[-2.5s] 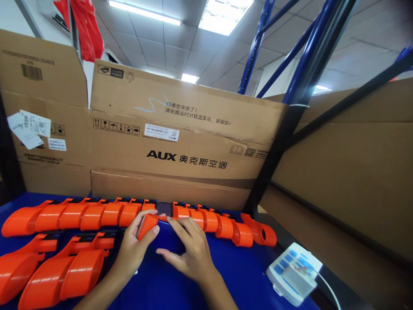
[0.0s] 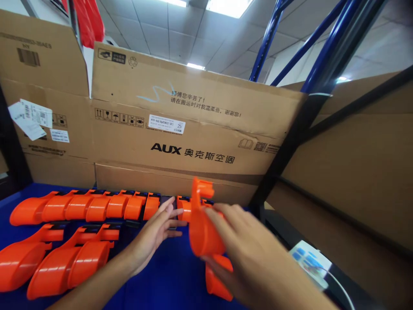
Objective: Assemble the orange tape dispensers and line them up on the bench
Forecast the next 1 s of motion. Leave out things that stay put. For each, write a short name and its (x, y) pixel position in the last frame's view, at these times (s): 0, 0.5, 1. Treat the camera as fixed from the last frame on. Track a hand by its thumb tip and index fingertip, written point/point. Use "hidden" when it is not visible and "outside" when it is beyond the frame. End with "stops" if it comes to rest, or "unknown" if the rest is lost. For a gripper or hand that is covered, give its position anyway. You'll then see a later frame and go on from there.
orange tape dispenser body: (203, 226) (136, 240) (140, 258)
left hand: (169, 205)/(177, 196) (144, 202)/(149, 212) (150, 216)/(151, 219)
right hand: (207, 249)/(200, 210) (159, 238)/(153, 232) (153, 248)/(151, 250)

